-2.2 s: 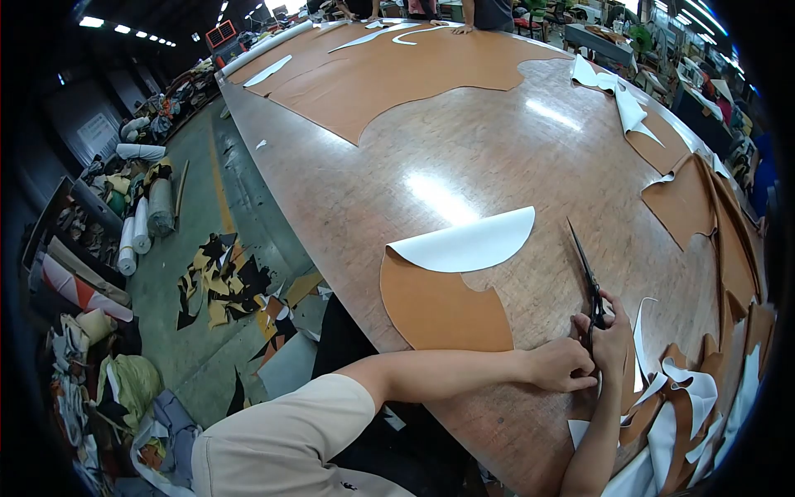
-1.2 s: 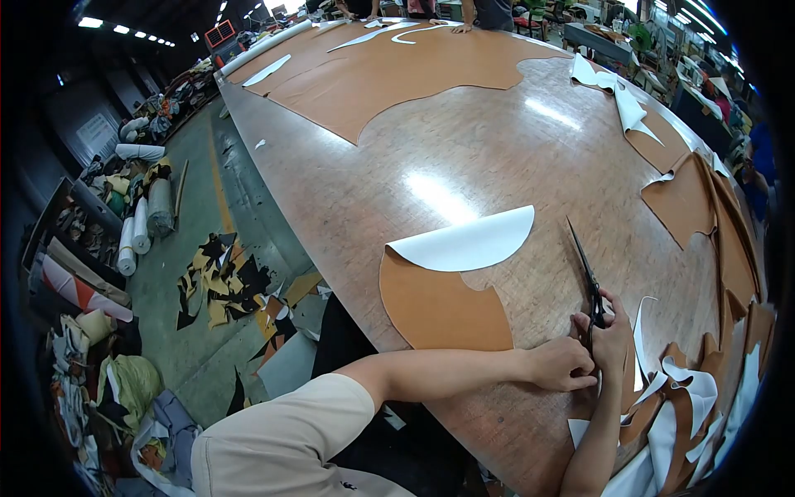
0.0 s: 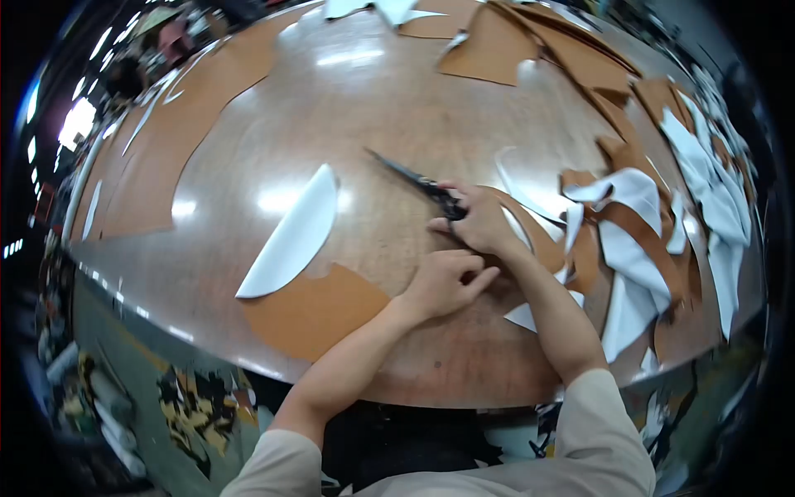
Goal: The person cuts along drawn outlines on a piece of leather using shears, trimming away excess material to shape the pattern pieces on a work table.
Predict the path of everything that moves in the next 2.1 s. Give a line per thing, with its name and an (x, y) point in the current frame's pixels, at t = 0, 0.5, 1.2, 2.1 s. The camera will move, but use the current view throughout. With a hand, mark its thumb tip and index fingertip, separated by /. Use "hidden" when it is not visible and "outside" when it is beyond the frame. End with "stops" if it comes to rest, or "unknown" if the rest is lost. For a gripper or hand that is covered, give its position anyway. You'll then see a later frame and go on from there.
left hand: (493, 272)/(474, 278) (592, 339)/(587, 322) outside outside

